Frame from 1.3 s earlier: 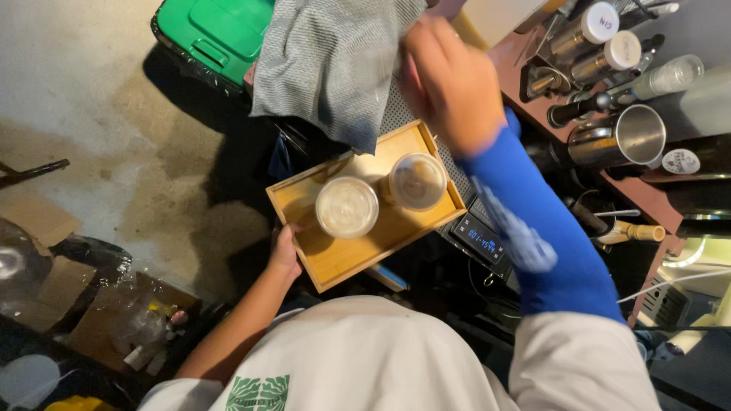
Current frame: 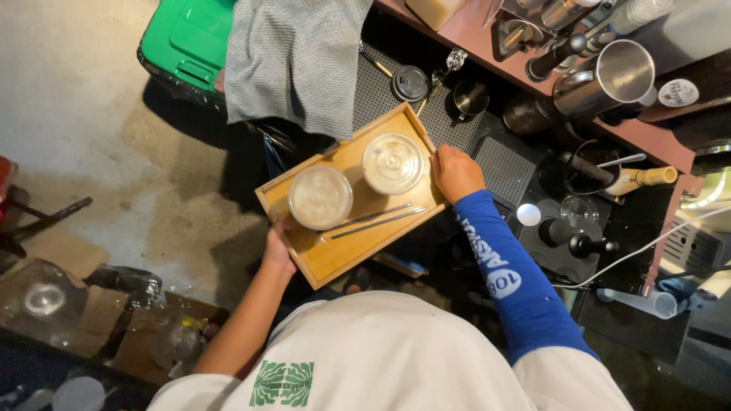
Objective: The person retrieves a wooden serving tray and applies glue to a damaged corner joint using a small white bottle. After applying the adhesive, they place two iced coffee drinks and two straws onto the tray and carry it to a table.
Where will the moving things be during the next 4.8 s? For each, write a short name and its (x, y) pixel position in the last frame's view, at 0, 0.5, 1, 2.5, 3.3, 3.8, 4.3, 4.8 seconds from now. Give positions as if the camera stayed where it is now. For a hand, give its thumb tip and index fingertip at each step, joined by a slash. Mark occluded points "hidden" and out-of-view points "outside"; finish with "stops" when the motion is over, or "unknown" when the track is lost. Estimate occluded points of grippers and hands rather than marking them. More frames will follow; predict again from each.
wooden serving tray: (352, 196) (360, 228) (444, 289) (715, 404) outside outside outside outside
lidded iced coffee cup: (320, 199) (328, 220) (430, 260) outside outside outside outside outside
lidded iced coffee cup: (392, 164) (411, 225) (494, 327) outside outside outside outside outside
pair of wrapped black straws: (370, 220) (370, 258) (433, 320) outside outside outside outside outside
left hand: (287, 197)/(308, 192) (296, 210)/(314, 196) (407, 238)/(426, 226) (706, 340)/(693, 340) outside outside outside outside
right hand: (426, 151)/(438, 153) (452, 228)/(460, 238) (514, 356)/(514, 365) outside outside outside outside outside

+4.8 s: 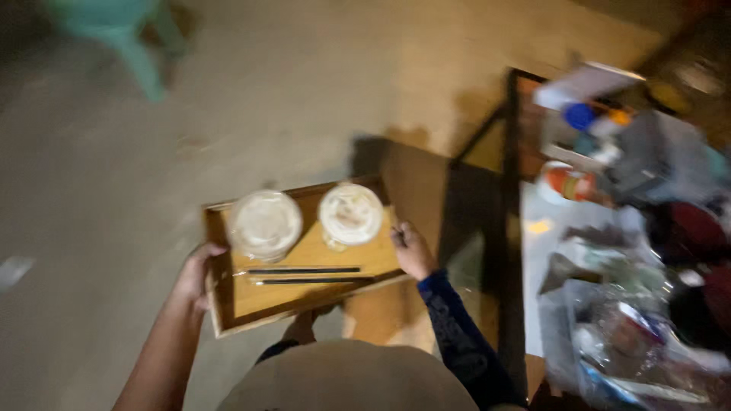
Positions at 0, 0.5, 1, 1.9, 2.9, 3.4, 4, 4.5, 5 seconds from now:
wooden serving tray: (306, 255) (405, 128) (456, 38) outside outside outside outside outside outside
lidded iced coffee cup: (265, 226) (389, 96) (448, 13) outside outside outside outside outside outside
lidded iced coffee cup: (349, 216) (447, 119) (490, 33) outside outside outside outside outside outside
pair of wrapped black straws: (306, 275) (403, 142) (454, 48) outside outside outside outside outside outside
left hand: (224, 244)/(238, 242) (365, 84)/(376, 94) outside/(440, 12) outside outside outside outside outside outside
right hand: (391, 227)/(395, 230) (472, 142)/(475, 149) (505, 57)/(509, 63) outside/(603, 4) outside/(688, 1) outside outside outside outside

